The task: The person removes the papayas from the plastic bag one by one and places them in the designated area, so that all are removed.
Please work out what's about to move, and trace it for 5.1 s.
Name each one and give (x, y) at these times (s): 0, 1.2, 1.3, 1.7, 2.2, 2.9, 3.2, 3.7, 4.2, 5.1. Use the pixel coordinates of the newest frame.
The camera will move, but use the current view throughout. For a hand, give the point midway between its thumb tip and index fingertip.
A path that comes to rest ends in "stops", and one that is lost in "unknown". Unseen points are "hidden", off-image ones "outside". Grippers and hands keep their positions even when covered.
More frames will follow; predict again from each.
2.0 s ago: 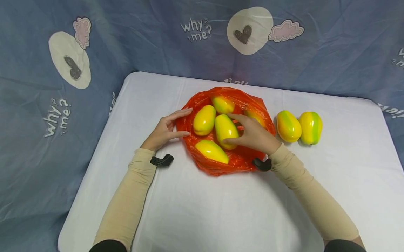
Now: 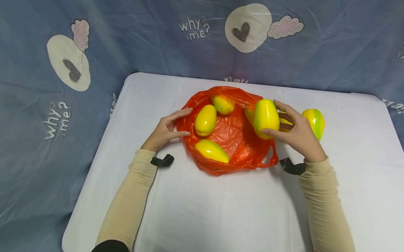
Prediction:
yellow papaya: (266, 119) (309, 118) (313, 117) (323, 118) (336, 120) (345, 122) (344, 125) (339, 129) stops
right hand: (261, 116) (305, 116) (309, 116) (319, 117) (333, 119) (342, 121) (341, 121) (334, 123) (331, 125) (329, 124)

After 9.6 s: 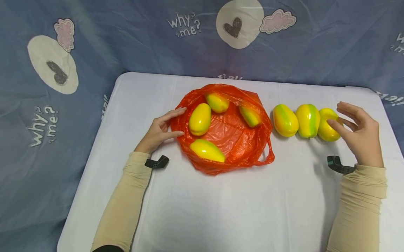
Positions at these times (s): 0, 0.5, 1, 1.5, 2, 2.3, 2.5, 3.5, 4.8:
right hand: (326, 112) (301, 114) (275, 117) (251, 124) (236, 130) (226, 133) (222, 135) (204, 146) (197, 151)

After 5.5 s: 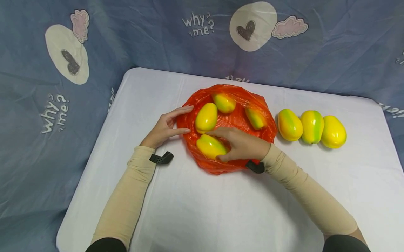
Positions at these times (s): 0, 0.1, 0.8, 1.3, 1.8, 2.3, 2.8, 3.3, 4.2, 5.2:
yellow papaya: (211, 147) (211, 147) (214, 146) (219, 143) (227, 136) (238, 129) (257, 121) (282, 116) (328, 112) (362, 115)
right hand: (206, 145) (206, 146) (207, 145) (213, 141) (221, 135) (235, 127) (255, 120) (280, 115) (326, 112) (360, 114)

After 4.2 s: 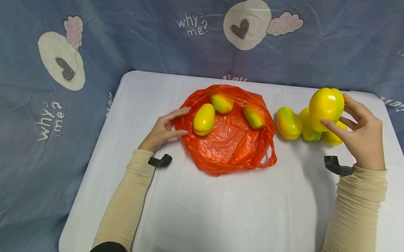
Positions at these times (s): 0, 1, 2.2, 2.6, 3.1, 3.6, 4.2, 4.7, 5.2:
yellow papaya: (326, 109) (365, 112) (361, 124) (356, 127) stops
right hand: (324, 109) (360, 110) (360, 120) (354, 121) stops

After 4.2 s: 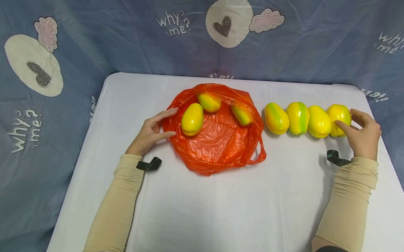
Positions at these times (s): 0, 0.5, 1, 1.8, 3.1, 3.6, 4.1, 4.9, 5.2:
right hand: (338, 114) (339, 115) (336, 115) (338, 114) (334, 103) (310, 99) (276, 101) (231, 110) (218, 112)

